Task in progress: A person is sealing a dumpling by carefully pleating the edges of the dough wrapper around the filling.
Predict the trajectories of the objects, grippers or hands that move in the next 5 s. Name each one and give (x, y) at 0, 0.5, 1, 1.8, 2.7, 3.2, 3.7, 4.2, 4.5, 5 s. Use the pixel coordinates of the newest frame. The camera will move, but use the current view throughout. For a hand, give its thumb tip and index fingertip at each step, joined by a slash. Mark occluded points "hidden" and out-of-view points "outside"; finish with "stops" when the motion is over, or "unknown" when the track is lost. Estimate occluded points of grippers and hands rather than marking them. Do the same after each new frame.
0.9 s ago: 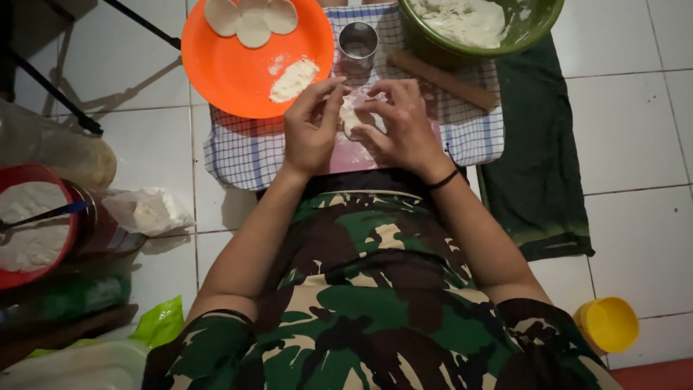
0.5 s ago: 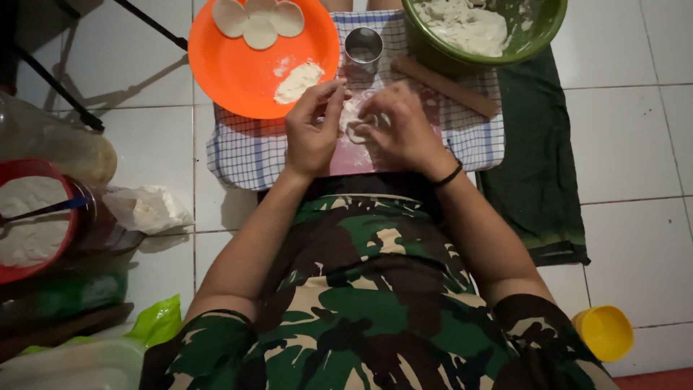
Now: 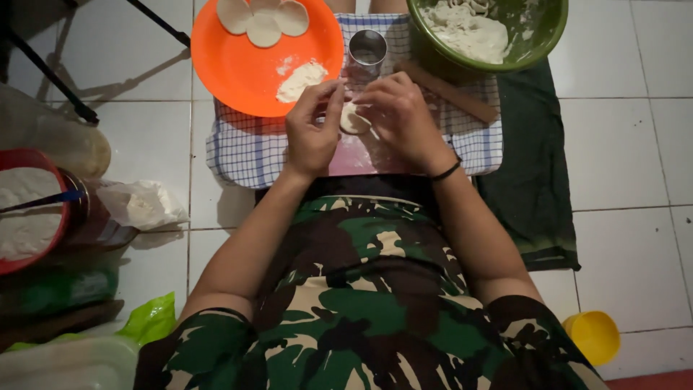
small piece of white dough: (353, 118) (352, 117) (371, 132) (381, 133) (388, 135) (387, 134) (381, 135) (379, 140) stops
wooden rolling pin: (446, 92) (446, 92) (446, 92) (448, 90) (392, 125) (389, 128) (386, 130) (382, 131) (380, 126) (379, 121)
left hand: (345, 98)/(346, 83) (348, 101)/(350, 87) (346, 92)/(352, 87) (387, 148)/(387, 124) (381, 120)/(375, 115) (382, 119)/(374, 118) (381, 113)/(370, 115) (369, 112)/(369, 107) (367, 106)/(365, 102) (364, 96)/(361, 89)
right hand: (357, 117)/(354, 105) (354, 120)/(354, 107) (386, 134)/(389, 126) (454, 119)/(469, 113) (407, 139)/(405, 125) (397, 142)/(398, 130) (393, 140)/(398, 130) (398, 134)/(397, 126) (400, 126)/(396, 121) (398, 116)/(397, 114)

